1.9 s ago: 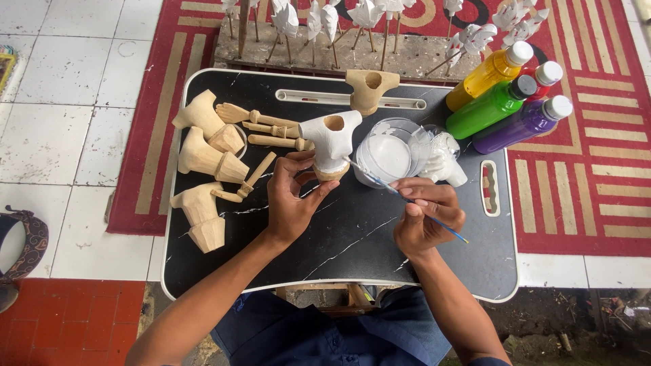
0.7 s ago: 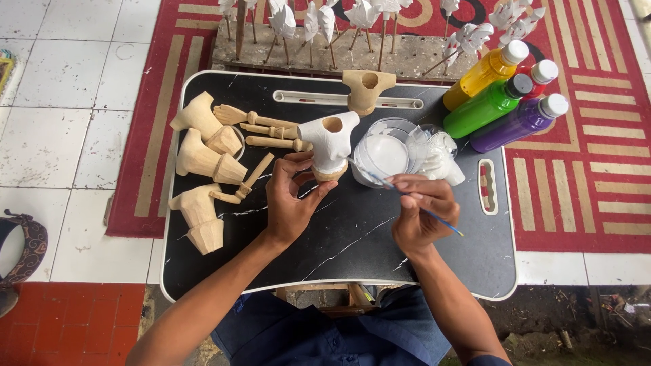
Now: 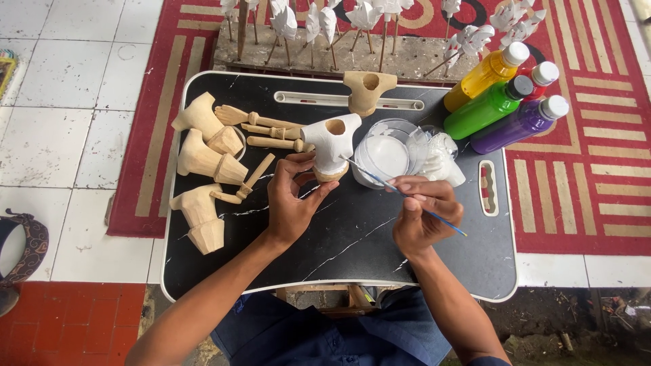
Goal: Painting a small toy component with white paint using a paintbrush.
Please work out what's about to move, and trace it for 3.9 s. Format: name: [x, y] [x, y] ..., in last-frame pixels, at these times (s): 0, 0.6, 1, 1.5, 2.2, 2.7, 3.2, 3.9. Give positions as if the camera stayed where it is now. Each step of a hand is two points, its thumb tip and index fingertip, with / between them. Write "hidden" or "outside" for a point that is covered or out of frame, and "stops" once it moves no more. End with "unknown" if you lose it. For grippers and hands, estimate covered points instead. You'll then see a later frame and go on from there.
thin blue paintbrush: [404, 195] [411, 192] [415, 191] [401, 198] [447, 171] [437, 161] [435, 159] [430, 159]
right hand: [409, 197]/[416, 201] [415, 194]/[421, 198] [423, 194]/[428, 199] [403, 197]/[411, 201] [453, 170]/[460, 171] [440, 159]/[429, 158] [436, 155]/[430, 158] [427, 155]/[423, 153]

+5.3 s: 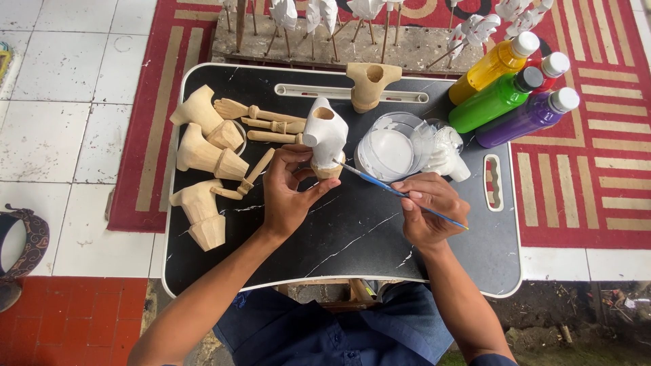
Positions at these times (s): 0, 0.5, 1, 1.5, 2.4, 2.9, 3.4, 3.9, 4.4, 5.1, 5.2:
thin blue paintbrush: [401, 195] [396, 194] [401, 197] [395, 197] [403, 194] [400, 196] [399, 198] [405, 189] [406, 192] [411, 186] [416, 184]
right hand: [404, 199]/[412, 196] [395, 197]/[402, 197] [404, 200]/[411, 198] [397, 199]/[404, 199] [407, 197]/[415, 197] [405, 201]/[412, 200] [398, 199]/[405, 201] [411, 194]/[414, 191] [411, 197]/[417, 196] [416, 189]/[421, 188] [422, 190]/[427, 189]

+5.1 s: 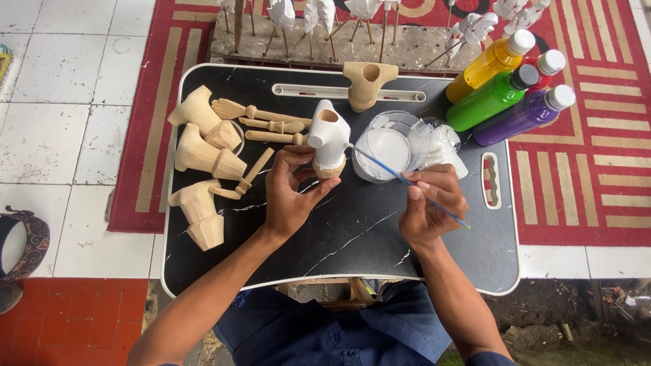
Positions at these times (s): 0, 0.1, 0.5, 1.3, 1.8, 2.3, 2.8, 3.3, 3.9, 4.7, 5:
thin blue paintbrush: [409, 184] [413, 183] [413, 181] [411, 183] [419, 178] [414, 178] [398, 186] [400, 186] [395, 192] [406, 183] [404, 184]
right hand: [413, 187]/[418, 186] [419, 188]/[425, 187] [418, 187]/[424, 186] [416, 187]/[423, 186] [429, 180]/[432, 182] [421, 176]/[426, 179] [401, 190]/[408, 191] [404, 189]/[409, 191] [400, 196]/[405, 195] [410, 190]/[415, 188] [406, 187]/[412, 188]

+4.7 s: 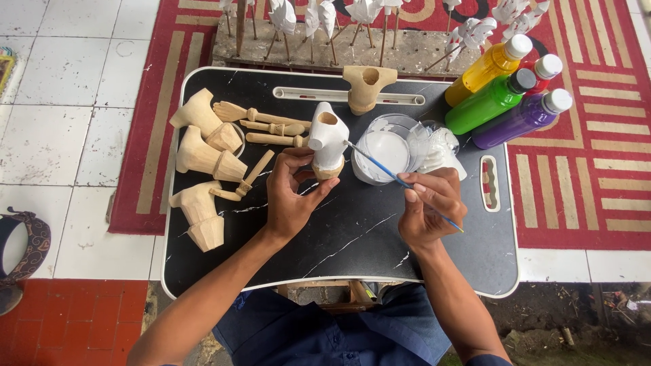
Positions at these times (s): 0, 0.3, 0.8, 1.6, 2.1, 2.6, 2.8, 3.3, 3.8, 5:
thin blue paintbrush: [404, 185] [402, 186] [405, 184] [387, 195] [386, 195] [391, 192] [398, 188] stops
left hand: [337, 180]/[309, 162] [338, 180]/[311, 163] [338, 180]/[311, 161] [332, 181]/[308, 163] [330, 182]/[306, 162] stops
right hand: [408, 192]/[413, 190] [404, 189]/[410, 190] [407, 189]/[413, 188] [388, 197]/[393, 197] [386, 197]/[391, 197] [392, 193]/[397, 194] [404, 194]/[408, 194] [396, 195]/[401, 194] stops

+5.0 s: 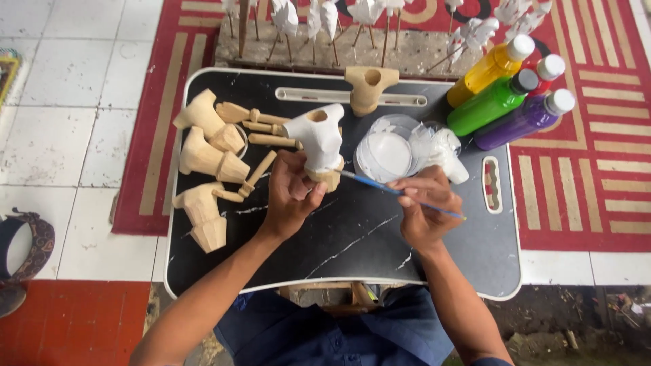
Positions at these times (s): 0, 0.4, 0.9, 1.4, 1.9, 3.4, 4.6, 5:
thin blue paintbrush: [401, 194] [400, 187] [411, 179] [416, 185] [402, 187] stops
left hand: [327, 185]/[310, 165] [321, 186]/[302, 167] [322, 189]/[304, 168] [323, 187]/[306, 167] [332, 181]/[309, 161] [341, 179]/[313, 159] stops
right hand: [401, 196]/[404, 192] [399, 190]/[404, 187] [413, 181]/[417, 180] [422, 188]/[425, 187] [404, 192]/[409, 191] [406, 187]/[410, 189] [409, 188]/[414, 190] [402, 185]/[409, 188]

